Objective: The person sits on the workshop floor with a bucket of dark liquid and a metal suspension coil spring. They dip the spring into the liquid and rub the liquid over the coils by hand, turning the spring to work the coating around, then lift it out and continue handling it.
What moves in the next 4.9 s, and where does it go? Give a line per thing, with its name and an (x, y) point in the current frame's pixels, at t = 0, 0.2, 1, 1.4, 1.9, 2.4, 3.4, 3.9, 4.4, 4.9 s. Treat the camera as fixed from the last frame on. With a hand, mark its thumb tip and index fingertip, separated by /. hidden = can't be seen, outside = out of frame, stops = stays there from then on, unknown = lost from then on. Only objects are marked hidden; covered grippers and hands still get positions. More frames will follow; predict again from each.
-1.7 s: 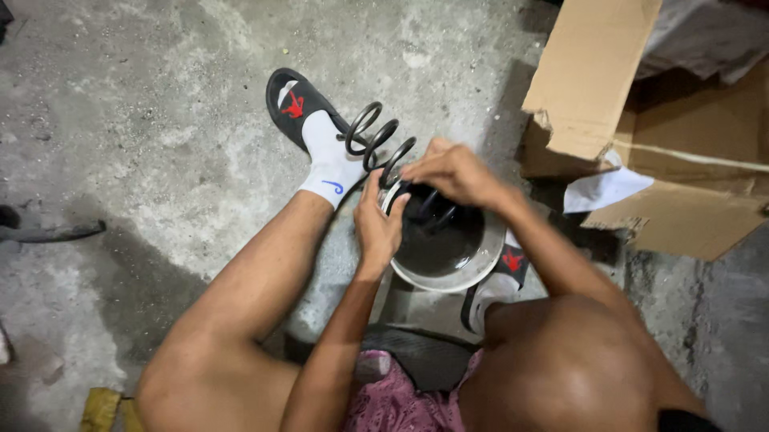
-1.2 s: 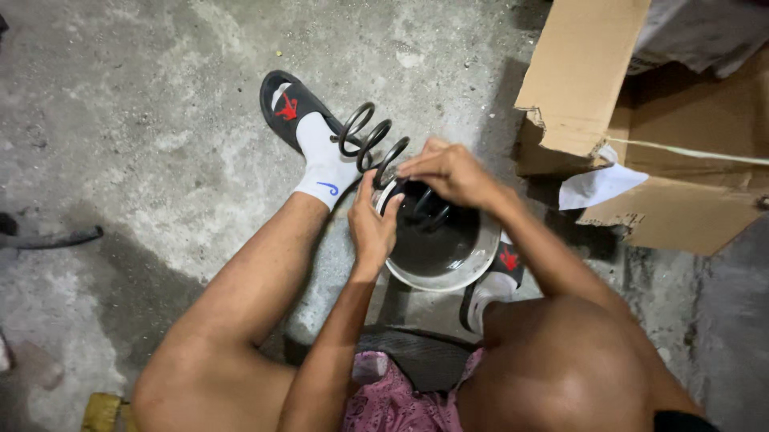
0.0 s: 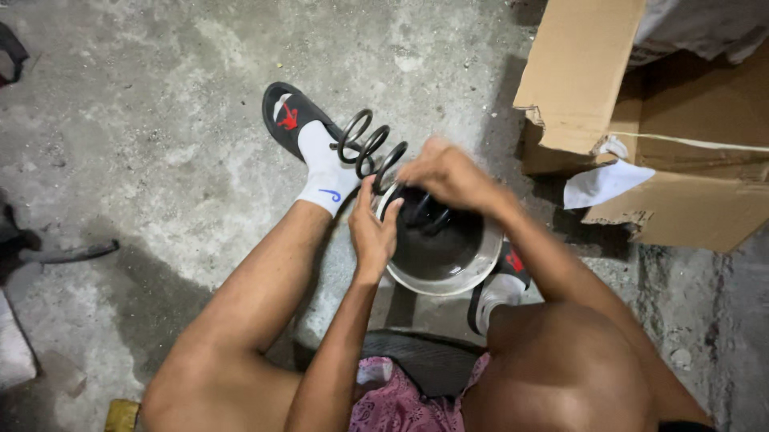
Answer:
small dark scrubbing pad: hidden hidden hidden (426, 155) (436, 205) (445, 247) (411, 179) (422, 164) (419, 174) (413, 183)
right hand: (423, 172)/(411, 165) (420, 171)/(408, 167) (420, 170)/(411, 162) (422, 167)/(413, 160) (428, 167)/(418, 160) (443, 250)/(445, 248) (416, 186)/(409, 178) (434, 165)/(423, 157) (426, 176)/(415, 170) (428, 179)/(417, 171)

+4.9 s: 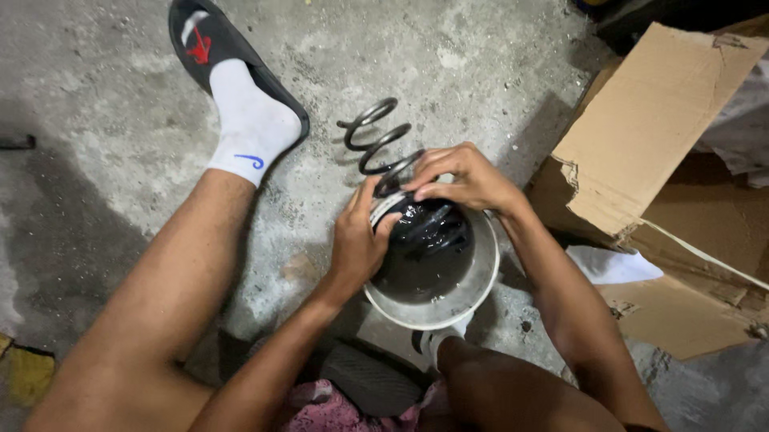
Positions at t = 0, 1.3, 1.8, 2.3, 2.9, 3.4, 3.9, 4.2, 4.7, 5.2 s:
small dark scrubbing pad: (410, 193) (417, 187) (441, 164) (403, 194) (412, 190) (418, 183) (427, 171) (424, 174) (419, 179) hidden
right hand: (427, 194)/(418, 181) (417, 197)/(409, 181) (440, 176)/(437, 164) (416, 198)/(417, 187) (417, 197)/(424, 186) (412, 198)/(414, 185) (426, 183)/(427, 174) (416, 185)/(416, 176) (418, 190)/(417, 179) (419, 189)/(420, 182)

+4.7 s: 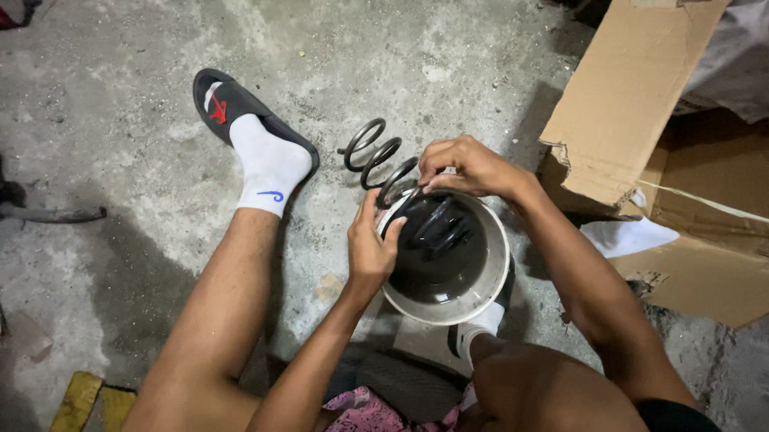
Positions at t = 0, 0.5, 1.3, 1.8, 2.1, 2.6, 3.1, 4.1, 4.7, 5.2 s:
small dark scrubbing pad: (423, 186) hidden hidden (484, 190) (466, 212) (432, 259) (445, 271) (398, 189) (406, 180) (411, 173)
left hand: (400, 218)/(383, 187) (398, 219)/(380, 188) (403, 220)/(382, 185) (396, 202)/(382, 165) (396, 189)/(379, 152) (386, 202)/(369, 170) (389, 211)/(375, 184) (401, 201)/(381, 182) (404, 198)/(381, 182) (411, 201)/(387, 190)
right hand: (424, 197)/(422, 187) (425, 196)/(425, 189) (420, 197)/(420, 189) (484, 196)/(488, 190) (470, 216)/(475, 208) (442, 279)/(443, 277) (454, 278)/(461, 285) (409, 194)/(410, 177) (403, 210)/(405, 181) (422, 173)/(421, 163)

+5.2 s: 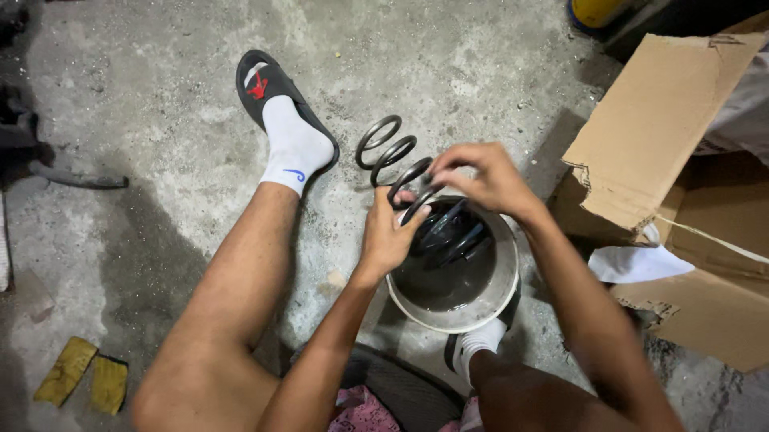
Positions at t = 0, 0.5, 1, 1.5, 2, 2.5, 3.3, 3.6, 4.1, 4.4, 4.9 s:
black metal coil spring: (419, 192) (408, 197) (411, 202) (411, 202) (406, 203) (407, 195) (447, 168) (455, 147) (447, 151) (470, 210) (459, 222)
small dark scrubbing pad: (431, 180) (469, 244) (459, 226) (449, 209) (439, 191) (471, 222) (554, 195) (547, 209) (464, 235) (482, 220) (566, 149)
left hand: (426, 209)/(404, 195) (426, 210)/(395, 200) (353, 189)/(350, 179) (408, 276)/(398, 275) (420, 239)/(405, 200) (414, 223)/(392, 185) (456, 182)/(444, 151) (463, 166)/(447, 137) (439, 190)/(418, 152) (452, 227)/(444, 185) (447, 251)/(451, 189)
right hand: (442, 182)/(442, 171) (471, 251)/(478, 247) (448, 310)/(449, 304) (426, 306)/(426, 307) (438, 194)/(430, 176) (479, 226)/(475, 219) (559, 197)/(553, 196) (558, 207)/(548, 205) (461, 245)/(452, 228) (516, 236)/(505, 223) (569, 167)/(549, 142)

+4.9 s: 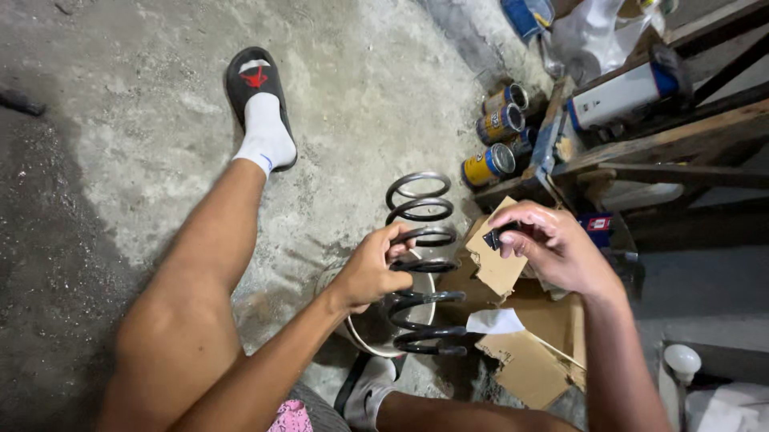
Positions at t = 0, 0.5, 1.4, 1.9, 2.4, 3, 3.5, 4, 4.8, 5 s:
black metal coil spring: (424, 264) (430, 268) (425, 275) (434, 277) (438, 264) (440, 253) (427, 238) (457, 263) (460, 276) (436, 262)
small dark scrubbing pad: (499, 235) (465, 258) (487, 243) (477, 256) (515, 229) hidden hidden hidden (561, 252) (582, 229)
left hand: (411, 282)/(424, 242) (417, 285)/(426, 252) (411, 287)/(428, 251) (424, 283)/(435, 246) (442, 266)/(432, 246) (440, 256)/(431, 265) (417, 245)/(408, 245) (452, 302)/(445, 268) (443, 303)/(445, 254) (434, 290)/(420, 257)
right hand: (498, 245)/(491, 229) (464, 269)/(455, 252) (488, 251)/(484, 237) (485, 257)/(494, 252) (519, 216)/(513, 214) (555, 229)/(538, 232) (499, 249)/(516, 257) (497, 237)/(533, 252) (500, 254)/(555, 257) (545, 218)/(577, 208)

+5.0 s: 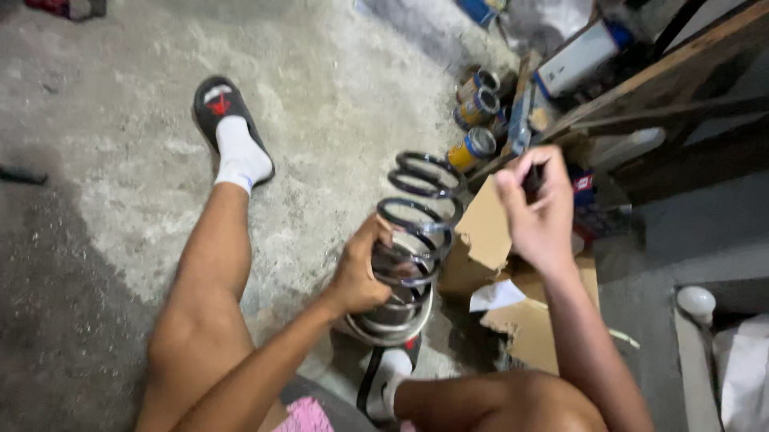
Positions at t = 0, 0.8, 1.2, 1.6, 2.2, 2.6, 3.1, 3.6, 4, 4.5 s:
black metal coil spring: (411, 242) (412, 244) (409, 234) (404, 222) (377, 216) (373, 223) (382, 232) (392, 241) stops
small dark scrubbing pad: (531, 181) (493, 208) (441, 225) (420, 241) (418, 223) (418, 213) (417, 200) (417, 222) hidden hidden
left hand: (415, 268)/(395, 239) (422, 263)/(398, 245) (418, 249)/(401, 237) (410, 238)/(394, 228) (388, 232)/(367, 221) (386, 237)/(363, 227) (393, 242)/(374, 233) (402, 250)/(391, 241) (401, 253)/(392, 243) (394, 249)/(390, 237)
right hand: (497, 179)/(521, 163) (482, 219)/(477, 175) (443, 233)/(439, 214) (432, 245)/(424, 225) (401, 303)/(385, 297) (390, 294)/(379, 277) (424, 212)/(411, 192) (422, 237)/(405, 218) (426, 237)/(410, 219) (431, 227)/(429, 220)

